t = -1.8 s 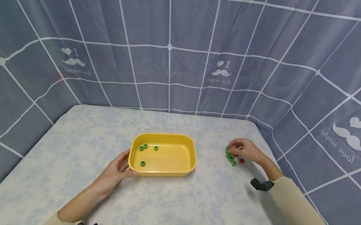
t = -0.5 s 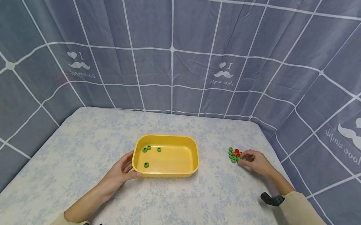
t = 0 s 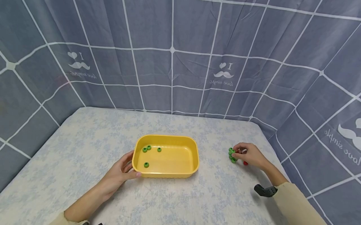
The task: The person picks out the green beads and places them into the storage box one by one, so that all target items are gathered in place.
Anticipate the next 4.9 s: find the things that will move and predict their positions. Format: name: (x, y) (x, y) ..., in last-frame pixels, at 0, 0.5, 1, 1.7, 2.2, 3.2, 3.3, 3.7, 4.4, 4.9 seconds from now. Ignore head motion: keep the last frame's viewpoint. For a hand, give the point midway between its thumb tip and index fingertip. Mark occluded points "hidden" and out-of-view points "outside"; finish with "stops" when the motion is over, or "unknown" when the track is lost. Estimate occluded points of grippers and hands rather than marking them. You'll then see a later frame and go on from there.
green bead: (232, 152) (220, 147) (208, 142) (188, 134) (175, 133) (164, 146) stops
right hand: (231, 153) (218, 149) (205, 144) (185, 137) (173, 136) (166, 138) (168, 139) (174, 137) (192, 138) (209, 140)

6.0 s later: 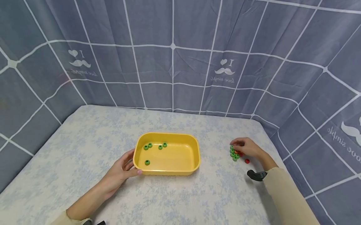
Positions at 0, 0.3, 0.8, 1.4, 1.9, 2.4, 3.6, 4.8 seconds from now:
green bead: (232, 148) (231, 147) (232, 146) (226, 141) (211, 136) (198, 133) (171, 139) (158, 168)
right hand: (230, 147) (229, 147) (229, 146) (223, 141) (208, 137) (196, 135) (171, 133) (190, 135)

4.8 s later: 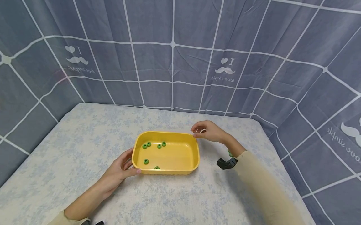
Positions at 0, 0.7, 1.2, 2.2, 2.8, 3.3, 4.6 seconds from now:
green bead: (230, 151) (230, 151) (230, 151) (230, 148) (227, 142) (217, 138) (179, 131)
right hand: (190, 134) (208, 138) (224, 142) (227, 150) (224, 144) (215, 140) (178, 134)

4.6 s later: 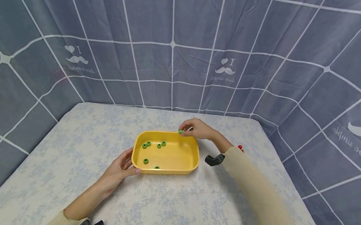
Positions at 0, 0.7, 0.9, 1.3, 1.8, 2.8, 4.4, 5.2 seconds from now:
green bead: (180, 132) (180, 169) stops
green bead: (231, 155) (231, 155) (231, 155) (231, 155) (231, 155) (231, 155) (226, 144) (208, 138)
right hand: (178, 134) (174, 133) (178, 134) (189, 136) (205, 139) (229, 152) (224, 145) (205, 139)

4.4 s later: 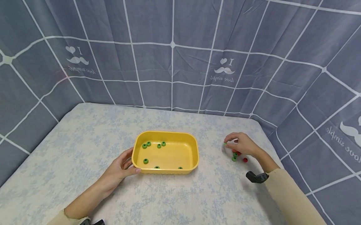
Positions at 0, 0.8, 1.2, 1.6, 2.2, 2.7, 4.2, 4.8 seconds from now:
green bead: (225, 143) (208, 137) (197, 134) (186, 133) (170, 143) stops
right hand: (223, 144) (205, 138) (195, 135) (183, 135) (173, 135) (179, 135) (214, 140) (230, 148)

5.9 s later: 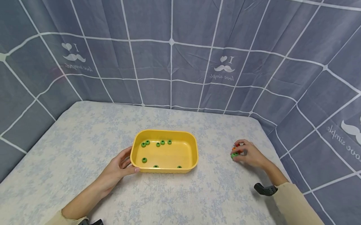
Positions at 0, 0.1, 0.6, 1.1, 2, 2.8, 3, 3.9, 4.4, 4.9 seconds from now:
green bead: (233, 156) (233, 154) (227, 146) (215, 142) (191, 137) (174, 143) stops
right hand: (230, 157) (230, 155) (224, 147) (212, 142) (188, 139) (179, 139) (183, 139) (222, 142) (234, 152) (233, 155)

